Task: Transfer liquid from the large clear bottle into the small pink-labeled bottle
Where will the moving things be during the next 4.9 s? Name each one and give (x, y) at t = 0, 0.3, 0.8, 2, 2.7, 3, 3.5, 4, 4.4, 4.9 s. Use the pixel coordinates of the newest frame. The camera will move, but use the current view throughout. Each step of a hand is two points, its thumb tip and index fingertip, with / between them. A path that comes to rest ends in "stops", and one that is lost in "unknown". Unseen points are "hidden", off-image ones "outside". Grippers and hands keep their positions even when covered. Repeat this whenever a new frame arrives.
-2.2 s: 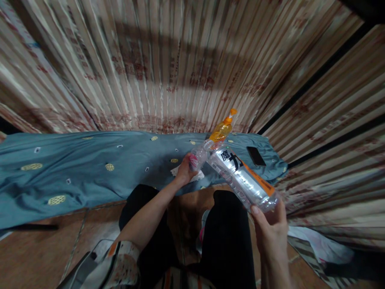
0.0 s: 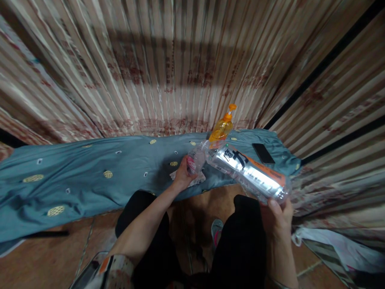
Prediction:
right hand: (264, 193)/(268, 178) (260, 201)/(271, 184) unknown

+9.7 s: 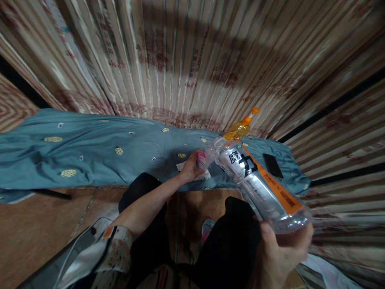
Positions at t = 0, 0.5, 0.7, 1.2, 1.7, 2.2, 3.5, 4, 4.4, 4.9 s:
large clear bottle with orange and silver label: (259, 185) (259, 185) (259, 185) (259, 185) (259, 185) (259, 185) (258, 186) (254, 185) (251, 186) (247, 187)
right hand: (253, 214)/(296, 206) (253, 213)/(297, 205) (254, 213)/(297, 205) (254, 213)/(296, 205) (251, 214)/(297, 205) (249, 214)/(296, 206) (249, 215)/(294, 206) (253, 215)/(287, 206) (250, 213)/(283, 205) (243, 215)/(275, 207)

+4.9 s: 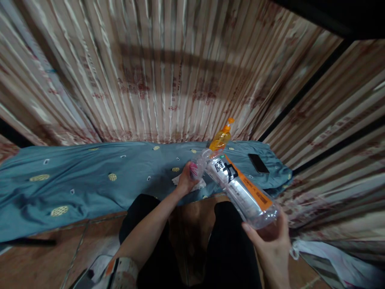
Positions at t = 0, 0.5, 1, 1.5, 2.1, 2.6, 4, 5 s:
right hand: (240, 215)/(266, 201) (237, 215)/(261, 202) (238, 215)/(261, 205) (236, 218)/(266, 203) (234, 221)/(270, 203) (237, 219)/(276, 203) (241, 217)/(281, 201) (239, 218)/(288, 202)

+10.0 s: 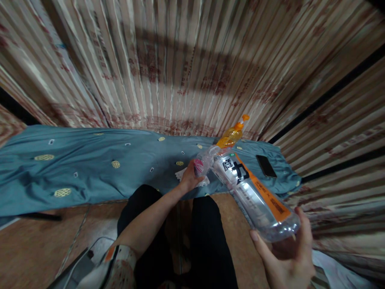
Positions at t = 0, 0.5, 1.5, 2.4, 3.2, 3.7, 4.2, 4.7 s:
large clear bottle with orange and silver label: (253, 194) (251, 193) (248, 190) (248, 189) stops
right hand: (245, 227)/(297, 207) (243, 223)/(294, 205) (243, 221)/(290, 203) (243, 220)/(289, 203) (248, 217)/(286, 202) (247, 217)/(284, 201) (246, 219)/(288, 202) (245, 220)/(291, 202)

